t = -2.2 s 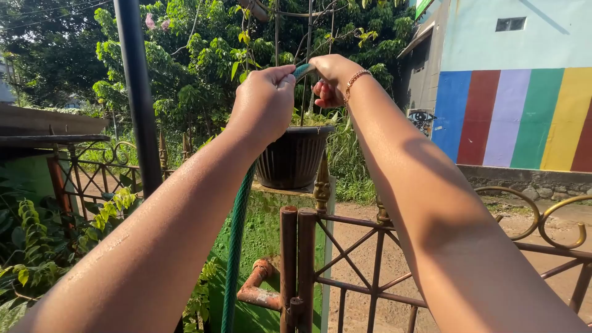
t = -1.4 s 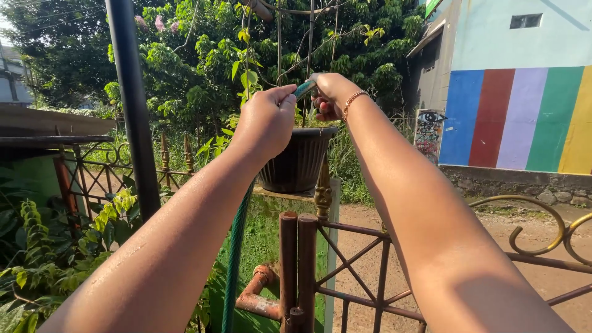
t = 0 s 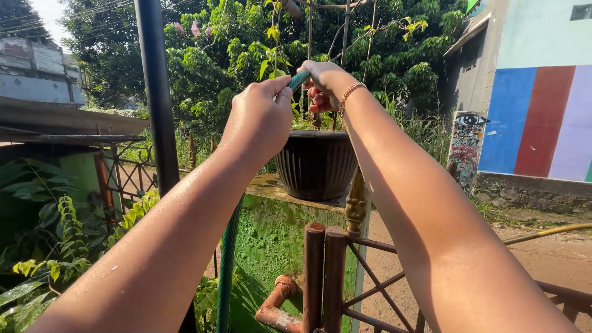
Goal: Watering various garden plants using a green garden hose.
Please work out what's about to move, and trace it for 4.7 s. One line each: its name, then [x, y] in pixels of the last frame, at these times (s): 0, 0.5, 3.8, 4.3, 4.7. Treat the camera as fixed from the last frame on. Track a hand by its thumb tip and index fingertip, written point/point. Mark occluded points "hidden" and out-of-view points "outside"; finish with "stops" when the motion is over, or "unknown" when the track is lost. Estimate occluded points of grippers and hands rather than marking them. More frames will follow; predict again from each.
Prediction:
green garden hose: [229, 240] [301, 87] outside outside outside
left hand: [285, 89]/[290, 79] [294, 122]/[297, 99] unknown
right hand: [301, 70]/[305, 85] [293, 50]/[292, 68] outside outside outside

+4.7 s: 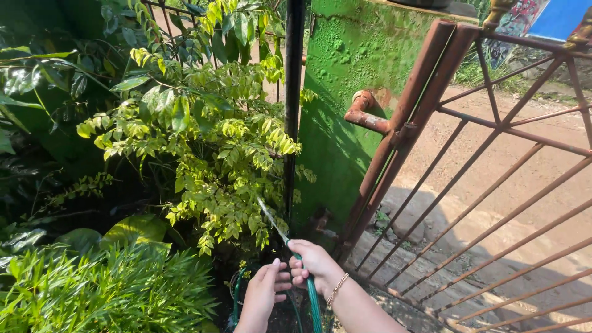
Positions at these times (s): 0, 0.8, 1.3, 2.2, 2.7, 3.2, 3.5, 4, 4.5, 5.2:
green garden hose: [313, 296] [223, 281] [161, 309] [232, 243] [227, 254] outside outside outside outside outside
left hand: [276, 259]/[289, 265] [217, 266]/[235, 289] [39, 223]/[76, 237] [136, 268]/[148, 284] [115, 307]/[139, 300] outside outside outside outside outside
right hand: [290, 244]/[286, 241] [225, 231]/[214, 243] outside [276, 171]/[302, 182] [279, 206]/[288, 204] [241, 275]/[273, 279] [235, 308]/[266, 325] outside/[78, 323] outside outside

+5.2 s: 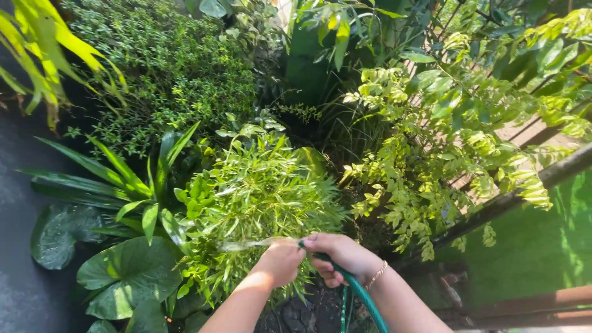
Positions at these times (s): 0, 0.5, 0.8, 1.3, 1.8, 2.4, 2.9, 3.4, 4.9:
green garden hose: [359, 289] [376, 305] [378, 300] [364, 288] [374, 286] [373, 275] [348, 282] [319, 289] [313, 302]
left hand: [294, 262]/[299, 252] [269, 212]/[284, 202] [239, 193]/[243, 192] [244, 206]/[247, 203] [292, 245]/[306, 239] [295, 243]/[315, 231] [226, 200]/[221, 192] [225, 216]/[231, 204] [216, 225]/[222, 217]
right hand: [302, 243]/[309, 251] [337, 261]/[327, 264] [340, 255]/[330, 255] [330, 240]/[324, 245] [340, 239]/[332, 241] [348, 247]/[342, 254] [321, 249]/[317, 254] [291, 256]/[292, 260] [293, 272]/[290, 278]

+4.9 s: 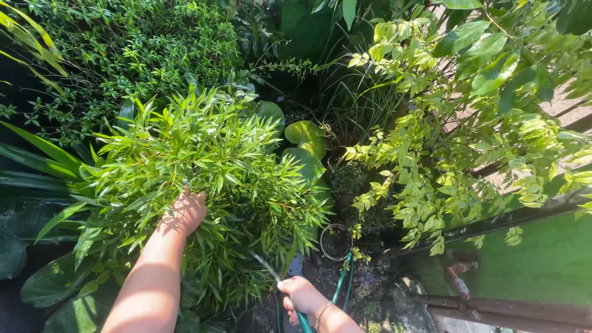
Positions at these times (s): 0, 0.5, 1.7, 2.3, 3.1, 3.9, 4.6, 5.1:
green garden hose: [303, 320] [319, 307] outside outside outside outside [386, 321] outside
leafy plant sprig: [150, 203] [150, 203] [150, 203] [150, 203] [160, 223] [124, 83] [243, 39] [316, 171]
left hand: [190, 223]/[198, 212] [240, 245]/[245, 236] [96, 288]/[111, 258] [143, 316]/[128, 316] [151, 310]/[155, 306] [35, 113]/[41, 106] [318, 64]/[322, 65] [392, 260]/[392, 266]
right hand: [280, 284]/[277, 289] [286, 247]/[278, 245] [193, 320]/[201, 327] [228, 289]/[239, 293] outside [272, 275]/[263, 277] [363, 226]/[349, 228] [531, 255]/[498, 244]

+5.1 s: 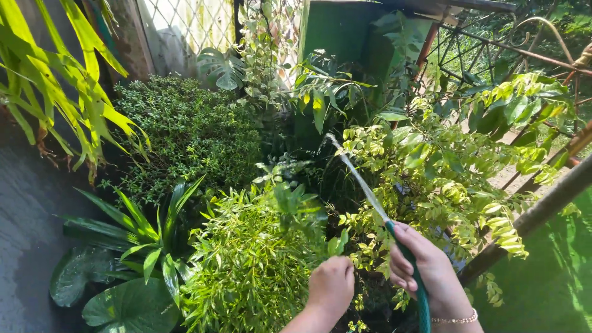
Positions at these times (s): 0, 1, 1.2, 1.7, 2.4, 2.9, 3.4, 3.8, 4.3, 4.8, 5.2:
green garden hose: [421, 291] [371, 313] [350, 293] [341, 284] [335, 285] [329, 284] [271, 304] [231, 314] [284, 254] [281, 250] [311, 246]
leafy plant sprig: [303, 213] [300, 125] [303, 126] [272, 141] [278, 153] [282, 229] [262, 220] [229, 219] [237, 218] [241, 207] [249, 198]
left hand: [351, 268]/[352, 274] [295, 105]/[301, 105] [303, 111]/[309, 108] [300, 150]/[302, 151] [281, 157]/[283, 155] [313, 306]/[315, 307] [269, 314]/[273, 316] [221, 308]/[223, 308] [203, 245]/[206, 241] [233, 216]/[238, 215] [271, 186]/[271, 188]
right hand: [394, 230]/[383, 229] [331, 248]/[329, 252] [325, 223]/[320, 228] [324, 222]/[316, 223] [312, 217]/[304, 216] [294, 212]/[287, 216] [235, 242]/[238, 252] [201, 244]/[197, 255] [258, 182]/[257, 191] [262, 182]/[264, 191] [281, 178]/[279, 180]

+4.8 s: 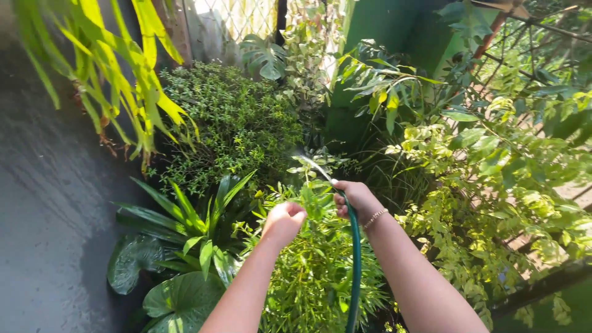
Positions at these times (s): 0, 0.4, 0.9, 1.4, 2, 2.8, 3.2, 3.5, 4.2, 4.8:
green garden hose: [356, 254] [390, 252] [433, 244] [504, 251] [481, 262] [483, 266] [490, 249] [510, 229] [474, 231] [393, 234]
leafy plant sprig: [316, 208] [320, 198] [339, 204] [339, 204] [339, 204] [339, 204] [339, 204] [339, 204] [339, 204] hidden
left hand: [304, 216]/[306, 214] [341, 186]/[336, 187] [412, 174]/[404, 186] [482, 194]/[461, 204] [466, 211]/[447, 221] [472, 217]/[451, 224] [482, 181]/[462, 192] [506, 158]/[485, 172] [478, 168]/[449, 178] [393, 168]/[374, 180]
right hand: [333, 182]/[337, 192] [355, 179]/[352, 181] [401, 176]/[398, 179] [459, 178]/[478, 192] [447, 204]/[438, 206] [450, 207]/[468, 227] [456, 183]/[455, 192] [485, 143]/[470, 143] [439, 136]/[426, 137] [347, 136]/[335, 134]

